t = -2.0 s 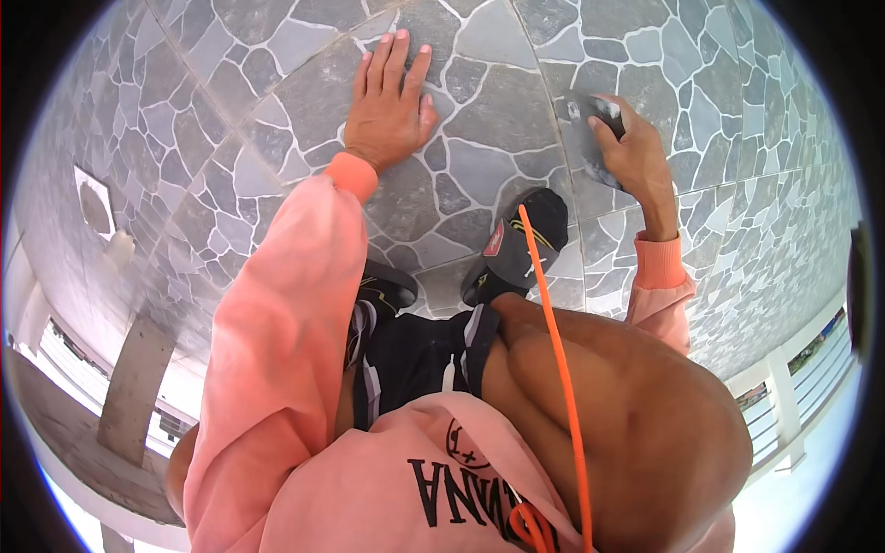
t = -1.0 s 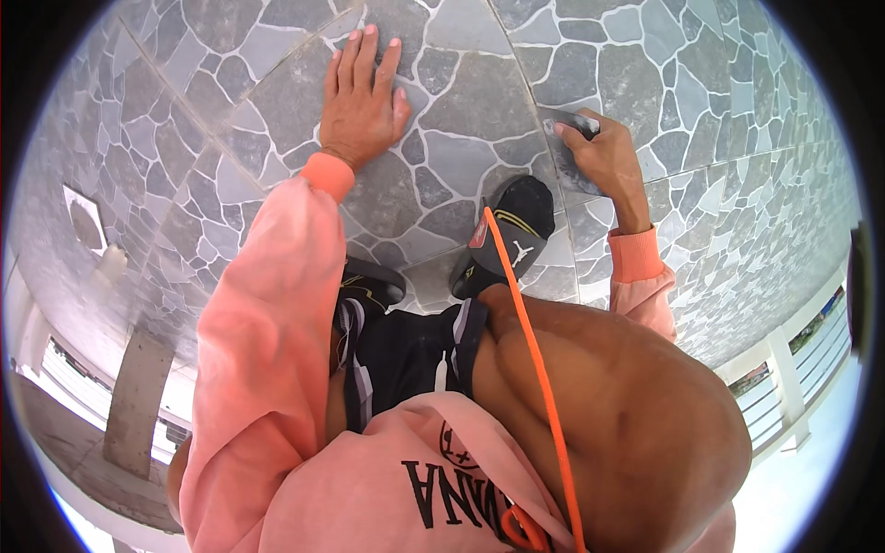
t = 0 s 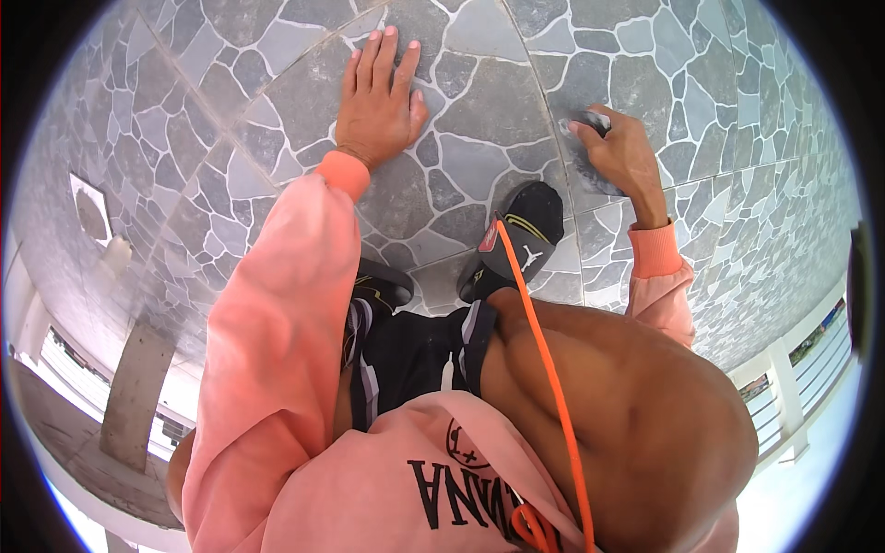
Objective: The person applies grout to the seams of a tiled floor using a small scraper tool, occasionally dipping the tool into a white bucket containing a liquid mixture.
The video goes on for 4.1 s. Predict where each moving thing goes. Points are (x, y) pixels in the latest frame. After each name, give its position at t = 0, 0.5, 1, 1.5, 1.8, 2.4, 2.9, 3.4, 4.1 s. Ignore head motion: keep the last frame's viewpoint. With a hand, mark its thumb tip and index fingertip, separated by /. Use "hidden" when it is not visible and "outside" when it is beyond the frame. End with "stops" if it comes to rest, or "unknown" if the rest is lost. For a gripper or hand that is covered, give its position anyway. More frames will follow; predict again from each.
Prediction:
small rectangular metal scraper with a black grip: (584, 147) (601, 167) (589, 170) (590, 216) (587, 216) (587, 214) (580, 216) (577, 212) (573, 201)
right hand: (576, 123)/(587, 112) (596, 149)/(602, 148) (588, 173)/(595, 166) (592, 213)/(596, 212) (588, 204)/(591, 202) (583, 198)/(588, 201) (584, 199)/(588, 200) (582, 194)/(585, 197) (575, 185)/(581, 189)

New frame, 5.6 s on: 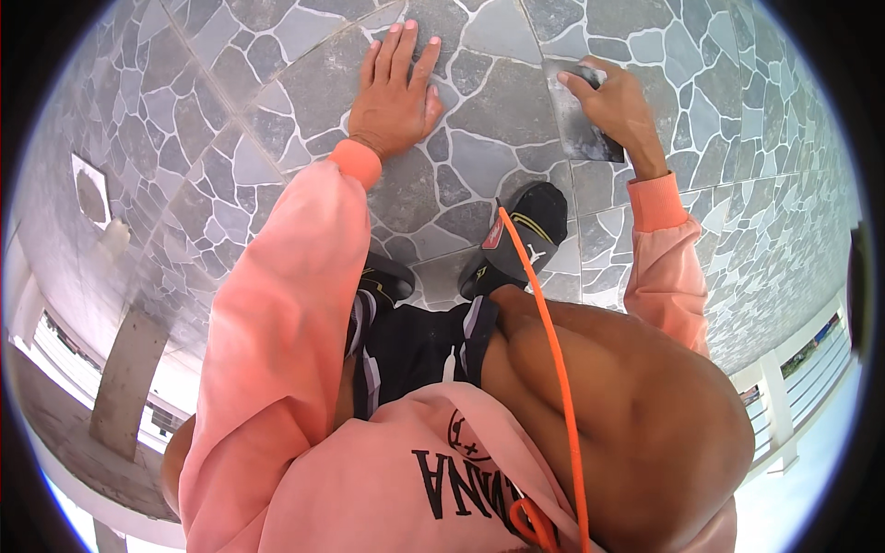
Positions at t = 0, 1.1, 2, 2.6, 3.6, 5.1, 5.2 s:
small rectangular metal scraper with a black grip: (578, 113) (595, 143) (593, 131) (590, 135) (597, 113) (592, 109) (571, 81)
right hand: (567, 74)/(576, 74) (597, 118)/(603, 97) (594, 106)/(607, 92) (583, 100)/(589, 91) (592, 108)/(599, 105) (587, 101)/(598, 84) (581, 92)/(594, 75)

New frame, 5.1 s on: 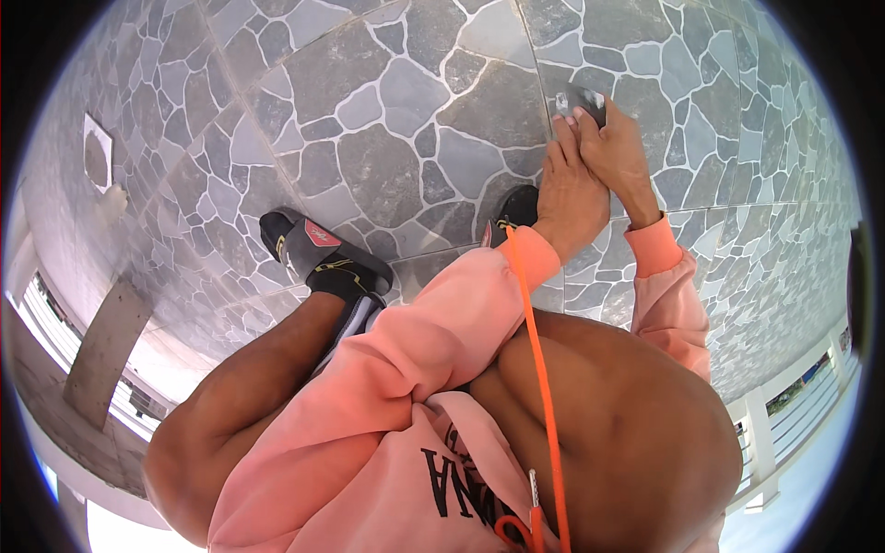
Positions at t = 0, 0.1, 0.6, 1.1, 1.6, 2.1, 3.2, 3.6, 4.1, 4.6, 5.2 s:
small rectangular metal scraper with a black grip: (578, 113) (558, 85) (557, 76) (567, 78) (570, 80) (563, 82) (494, 147) (470, 208) (469, 200) (470, 194) (511, 50)
left hand: (591, 169)/(582, 122) (590, 163)/(579, 114) (588, 147)/(578, 96) (588, 138)/(568, 87) (594, 142)/(574, 95) (596, 151)/(576, 102) (447, 61)/(438, 22) (507, 117)/(543, 99) (496, 88)/(521, 57) (491, 55)/(506, 16) (373, 33)/outside
right hand: (571, 103)/(586, 90) (566, 95)/(582, 80) (561, 77)/(580, 64) (567, 70)/(584, 70) (566, 73)/(587, 66) (575, 76)/(586, 64) (494, 135)/(511, 111) (470, 214)/(477, 188) (470, 205)/(482, 183) (477, 197)/(490, 174) (527, 77)/(527, 59)

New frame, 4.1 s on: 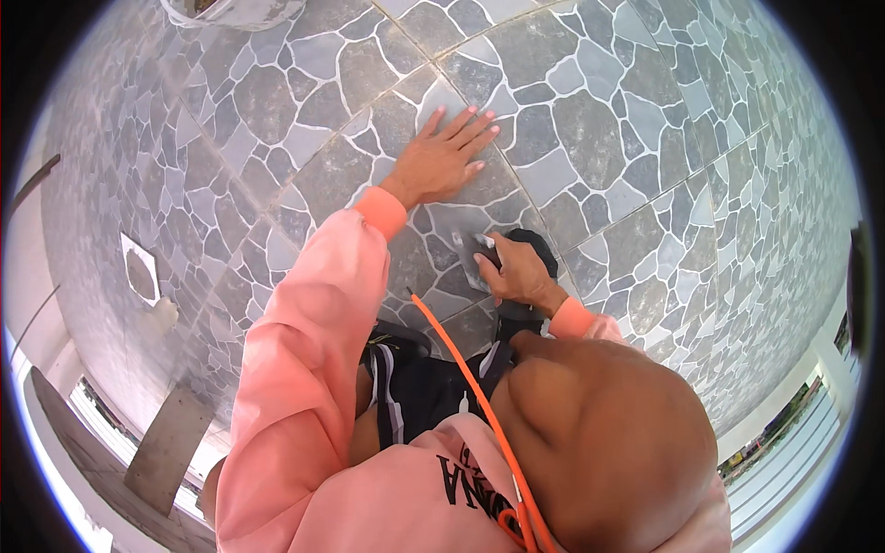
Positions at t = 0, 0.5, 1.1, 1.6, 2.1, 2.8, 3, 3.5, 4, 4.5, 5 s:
small rectangular metal scraper with a black grip: (476, 259) (474, 253) (465, 121) (448, 103) (470, 107) (508, 118) (477, 118) (459, 7) (441, 12) (437, 38) (420, 24)
left hand: (467, 157)/(476, 124) (453, 131)/(451, 93) (358, 139)/(331, 114) stops
right hand: (477, 262)/(482, 241) (480, 254)/(487, 231) (485, 140)/(479, 124) (458, 129)/(458, 120) (477, 123)/(480, 110) (494, 90)/(505, 86) (462, 93)/(481, 88) (459, 10)/outside (443, 20)/(433, 8) (426, 27)/(415, 13) (431, 14)/(416, 5)

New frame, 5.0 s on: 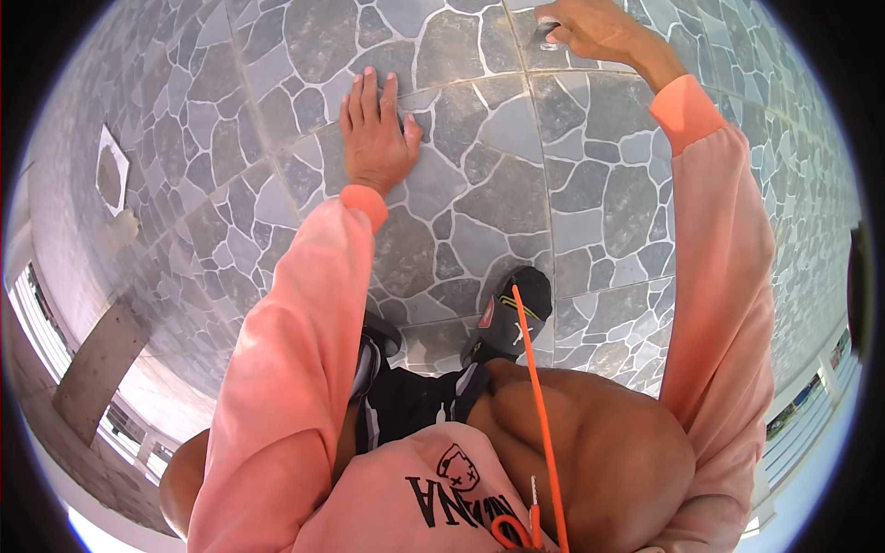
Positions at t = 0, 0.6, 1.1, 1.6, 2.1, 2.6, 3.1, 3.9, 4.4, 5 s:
small rectangular metal scraper with a black grip: (545, 35) (548, 63) (609, 102) (609, 87) (616, 107) (674, 123) (695, 160) (662, 114) (658, 104) (650, 114)
right hand: (569, 36)/(547, 11) (565, 67)/(547, 50) (568, 111)/(548, 92) (565, 104)/(546, 86) (579, 117)/(559, 94) (642, 118)/(629, 91) (702, 132)/(704, 138) (693, 106)/(690, 115) (687, 101)/(685, 107) (682, 105)/(681, 110)

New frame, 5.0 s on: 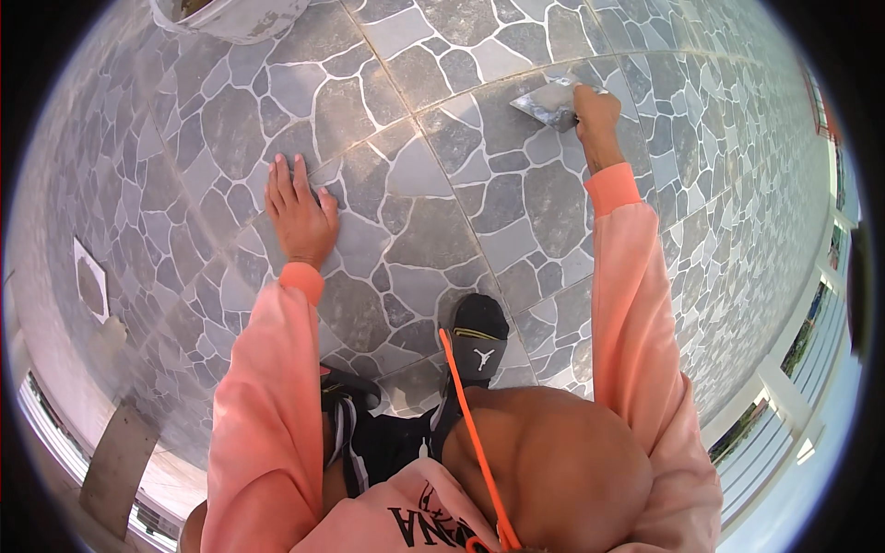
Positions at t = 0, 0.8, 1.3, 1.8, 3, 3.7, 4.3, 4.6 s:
small rectangular metal scraper with a black grip: (552, 104) (541, 91) (514, 93) (499, 107) (532, 40) (569, 44) (566, 32) (594, 25)
right hand: (580, 81)/(581, 86) (565, 75)/(568, 83) (546, 77)/(554, 81) (530, 82)/(532, 91) (539, 37)/(534, 28) (576, 37)/(579, 31) (581, 26)/(589, 25) (600, 28)/(604, 26)

